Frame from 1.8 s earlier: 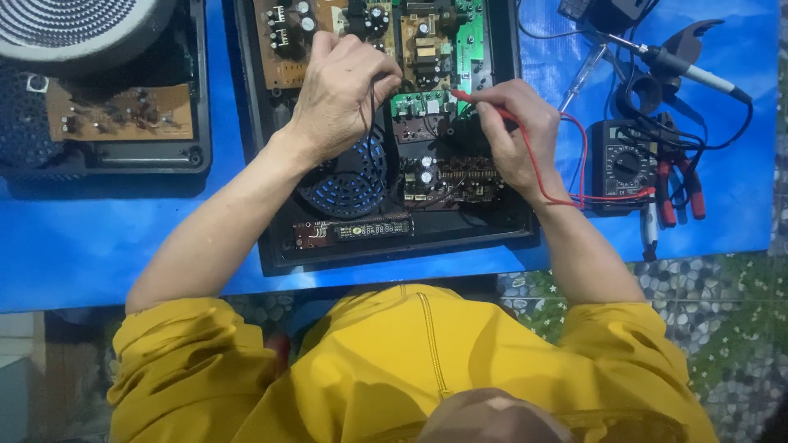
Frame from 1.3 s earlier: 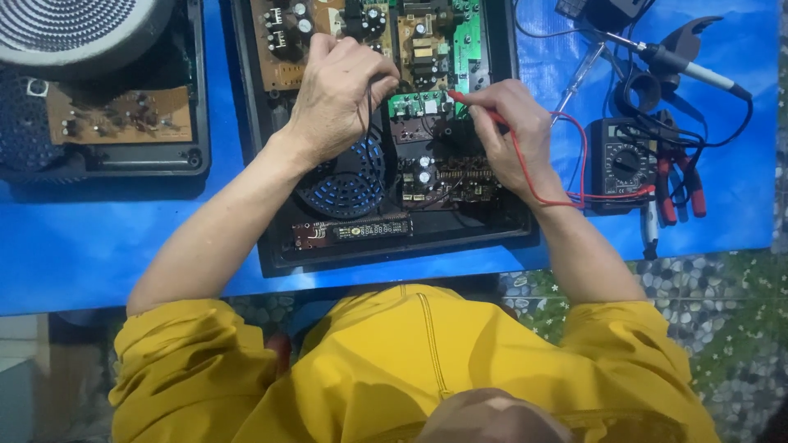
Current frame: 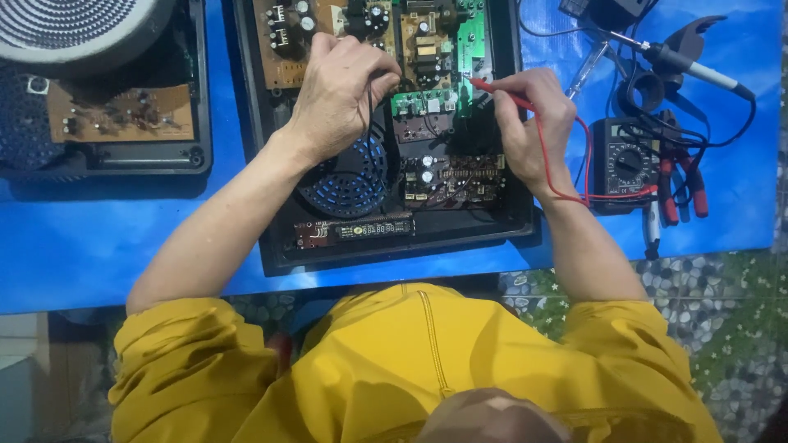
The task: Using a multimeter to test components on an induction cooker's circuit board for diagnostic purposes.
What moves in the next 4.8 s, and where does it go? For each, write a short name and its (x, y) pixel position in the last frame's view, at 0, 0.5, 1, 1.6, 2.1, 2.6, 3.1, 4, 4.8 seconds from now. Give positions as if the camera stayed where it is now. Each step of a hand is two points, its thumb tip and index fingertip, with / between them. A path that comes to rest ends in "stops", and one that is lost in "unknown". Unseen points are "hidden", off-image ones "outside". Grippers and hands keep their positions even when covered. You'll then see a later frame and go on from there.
red multimeter probe: (499, 92) (518, 60) (517, 42) (505, 60) (508, 53) (492, 73) (490, 82) (497, 85) (498, 58)
right hand: (501, 88)/(493, 93) (519, 62)/(512, 58) (519, 44)/(510, 36) (506, 65)/(500, 58) (510, 62)/(504, 52) (499, 73)/(488, 73) (482, 87)/(477, 74) (496, 80)/(490, 82) (498, 57)/(486, 51)

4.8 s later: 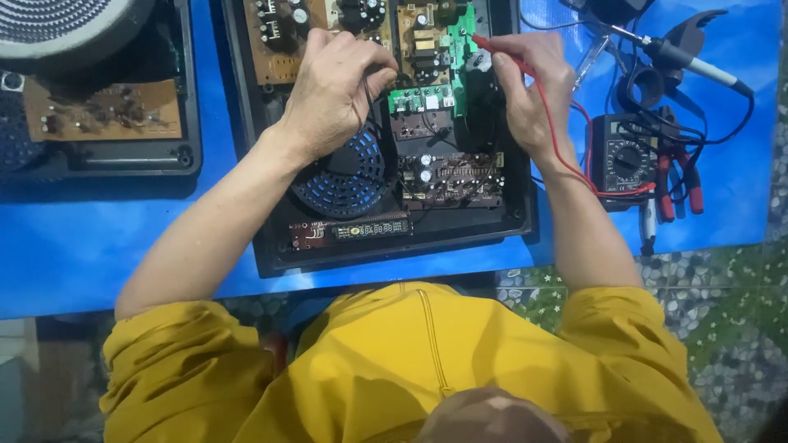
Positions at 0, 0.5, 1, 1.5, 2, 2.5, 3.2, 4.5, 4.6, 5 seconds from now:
red multimeter probe: (500, 53) (503, 59) (487, 83) (485, 86) (482, 89) stops
right hand: (500, 52)/(487, 46) (503, 65)/(491, 55) (484, 81)/(470, 74) (484, 86)/(474, 82) (481, 89)/(472, 84) (484, 95)/(475, 92) (476, 96)/(472, 94) stops

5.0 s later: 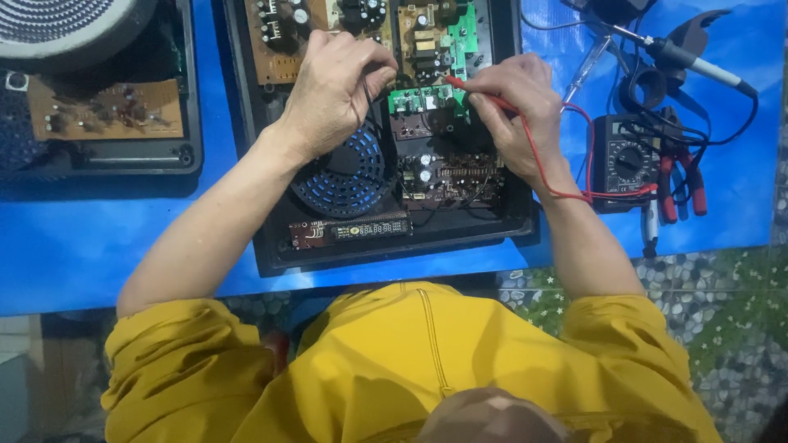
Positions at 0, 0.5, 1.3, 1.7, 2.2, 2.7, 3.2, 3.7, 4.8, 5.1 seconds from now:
red multimeter probe: (478, 92) (492, 78) (491, 76) (488, 70) (487, 70) (493, 75) (466, 101) (469, 98) (471, 90) (472, 89)
left hand: (393, 70)/(390, 71) (394, 69)/(389, 71) (394, 69)/(390, 72) (394, 70)/(390, 71) (393, 69)/(390, 71) (393, 70)/(390, 71) (393, 73)/(391, 71) (387, 62)/(388, 54) (391, 68)/(390, 68) (391, 67)/(388, 66)
right hand: (473, 91)/(467, 91) (488, 76)/(481, 75) (483, 79)/(479, 72) (483, 78)/(477, 66) (490, 77)/(476, 64) (498, 78)/(482, 73) (466, 102)/(451, 89) (471, 102)/(457, 91) (473, 96)/(461, 81) (473, 97)/(460, 84)

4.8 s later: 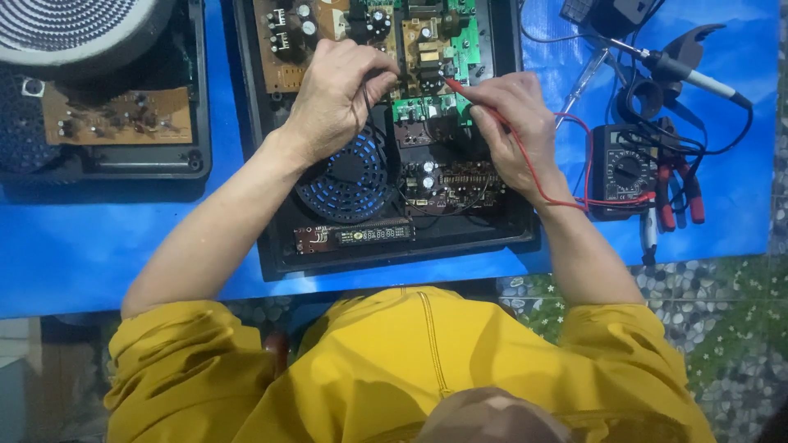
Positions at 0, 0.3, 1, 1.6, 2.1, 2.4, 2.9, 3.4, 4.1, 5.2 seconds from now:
red multimeter probe: (473, 98) (474, 98) (474, 102) (472, 103) (483, 96) (488, 85) (481, 80) (479, 78) (492, 122) (484, 130)
black multimeter probe: (380, 71) (380, 71) (383, 77) (383, 78) (383, 78) (383, 78) (383, 77) (383, 78) (389, 105) (400, 115)
left hand: (396, 77)/(395, 78) (396, 76)/(393, 76) (399, 84)/(397, 83) (398, 84)/(398, 83) (399, 86)/(398, 83) (400, 86)/(399, 83) (400, 86)/(399, 83) (399, 87)/(399, 83) (409, 105)/(402, 104) (410, 108)/(404, 108)
right hand: (475, 104)/(463, 91) (475, 106)/(463, 93) (471, 110)/(461, 93) (470, 109)/(456, 92) (480, 103)/(472, 90) (489, 94)/(479, 80) (478, 88)/(471, 73) (476, 87)/(470, 73) (487, 115)/(487, 123) (479, 125)/(475, 130)

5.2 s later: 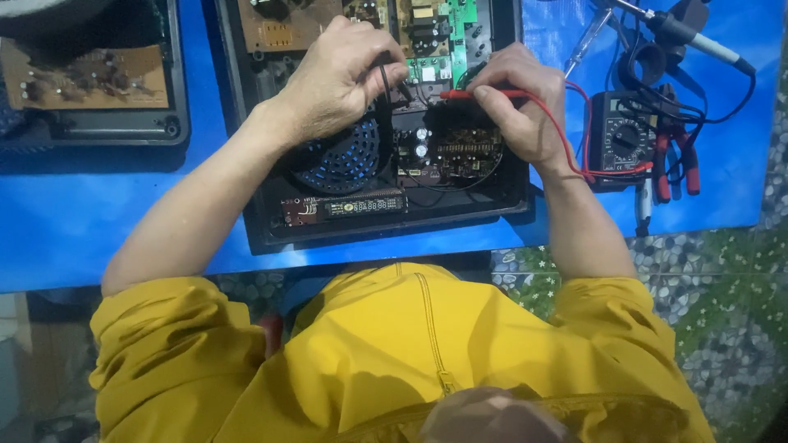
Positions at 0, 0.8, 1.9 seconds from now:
red multimeter probe: (483, 94) (470, 79) (469, 82)
black multimeter probe: (394, 76) (391, 60) (368, 42)
left hand: (405, 68)/(399, 68) (405, 58)/(402, 56) (389, 43)/(384, 45)
right hand: (478, 87)/(473, 94) (465, 78)/(461, 77) (462, 84)/(461, 78)

